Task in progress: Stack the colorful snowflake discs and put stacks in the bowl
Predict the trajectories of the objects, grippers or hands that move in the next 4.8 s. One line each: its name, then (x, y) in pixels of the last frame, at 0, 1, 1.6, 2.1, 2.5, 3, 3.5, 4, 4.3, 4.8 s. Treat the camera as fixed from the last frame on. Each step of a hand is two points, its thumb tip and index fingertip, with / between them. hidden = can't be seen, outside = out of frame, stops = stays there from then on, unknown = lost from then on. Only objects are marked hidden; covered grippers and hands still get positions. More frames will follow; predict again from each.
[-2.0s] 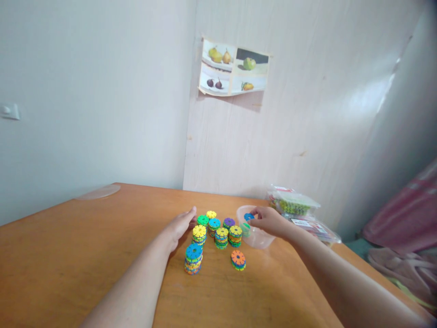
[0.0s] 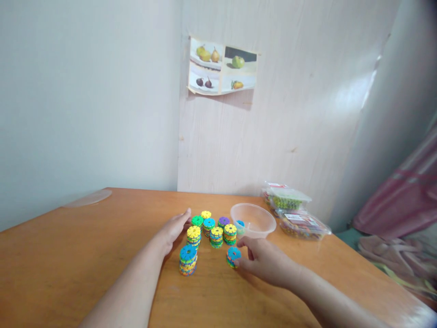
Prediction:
light blue snowflake disc: (234, 253) (242, 219) (240, 224) (240, 224) (240, 224) (240, 224) hidden hidden hidden hidden
orange snowflake disc: (233, 255) (233, 255) (233, 255) (233, 254) (232, 254) (247, 214) (239, 221) stops
right hand: (240, 262)/(238, 252) (244, 224)/(245, 216) (241, 253)/(244, 252) (237, 264)/(235, 255) (236, 262)/(234, 253) (251, 223)/(249, 214) (246, 221)/(244, 217) (250, 217)/(240, 210) (248, 223)/(236, 213) (248, 219)/(237, 210)

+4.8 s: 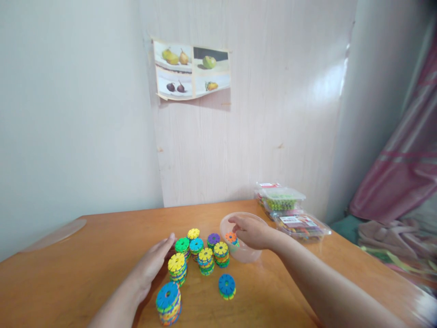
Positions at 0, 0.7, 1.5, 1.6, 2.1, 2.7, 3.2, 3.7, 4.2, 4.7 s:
blue snowflake disc: (227, 284) (227, 284) (226, 285) (225, 285) (227, 285) (233, 232) (230, 238) (230, 238) (230, 238) hidden
blue snowflake disc: hidden hidden hidden hidden hidden (226, 287) (226, 287) (226, 287) (236, 226) (229, 238)
right hand: (240, 232)/(229, 223) (235, 298)/(236, 285) (233, 300)/(233, 285) (231, 301)/(231, 285) (233, 302)/(232, 287) (238, 241)/(235, 231) (239, 248)/(240, 248) (235, 298)/(235, 289) (238, 236)/(239, 225) (237, 254)/(239, 257)

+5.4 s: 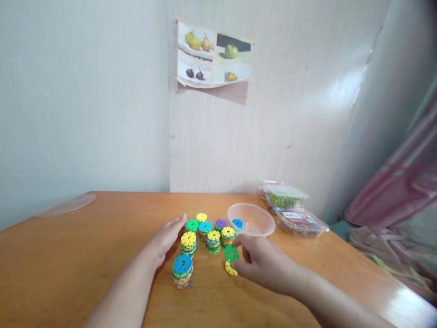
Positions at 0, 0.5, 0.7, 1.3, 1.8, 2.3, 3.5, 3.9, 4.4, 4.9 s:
green snowflake disc: (231, 254) (238, 222) (237, 221) (237, 221) (237, 221) hidden hidden hidden hidden hidden
yellow snowflake disc: (231, 268) (231, 268) (231, 268) (233, 267) (244, 219) stops
right hand: (239, 261)/(236, 251) (241, 222)/(243, 213) (247, 223)/(248, 225) (237, 280)/(238, 266) (246, 218)/(246, 218) (244, 217)/(243, 218) unknown

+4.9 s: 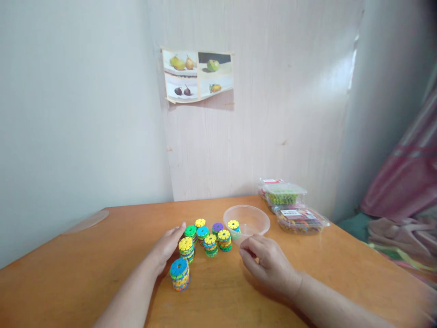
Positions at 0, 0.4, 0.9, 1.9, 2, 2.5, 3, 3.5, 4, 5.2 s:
clear plastic bowl: (247, 224) (247, 224) (247, 224) (243, 222) (243, 222) (245, 221) (244, 220) (238, 219) stops
yellow snowflake disc: (224, 235) (224, 235) (224, 235) (224, 235) (224, 235) (224, 235) (224, 235) (224, 235) (224, 235) (239, 219)
right hand: (246, 251)/(247, 259) (235, 274)/(233, 279) (242, 252)/(237, 243) (256, 237)/(253, 227) (261, 233)/(259, 227) (255, 235)/(254, 229) (253, 233)/(255, 232) (234, 242)/(235, 236) (225, 239)/(233, 241) (242, 224)/(245, 220)

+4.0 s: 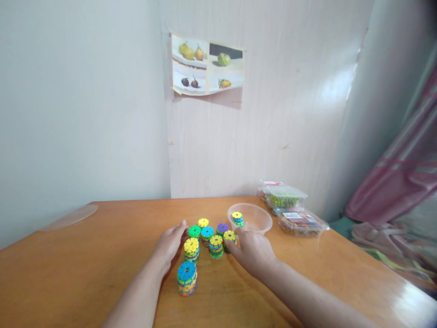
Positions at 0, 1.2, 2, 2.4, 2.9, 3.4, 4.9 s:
yellow snowflake disc: (229, 236) (243, 219) (241, 234) (241, 234) (241, 234) hidden hidden
blue snowflake disc: hidden (230, 236) (230, 236) (230, 236) (230, 236) (229, 236) (241, 233)
right hand: (231, 240)/(238, 242) (246, 225)/(249, 221) unknown

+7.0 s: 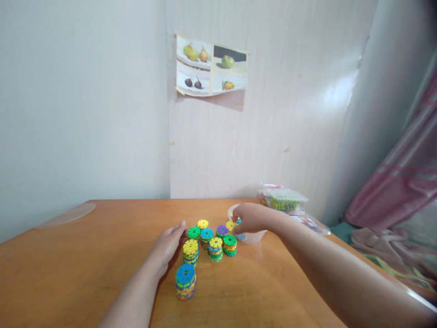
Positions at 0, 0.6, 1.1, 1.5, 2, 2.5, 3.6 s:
green snowflake disc: (229, 241) (229, 241) (229, 241) (229, 239) (240, 213) (242, 233) hidden

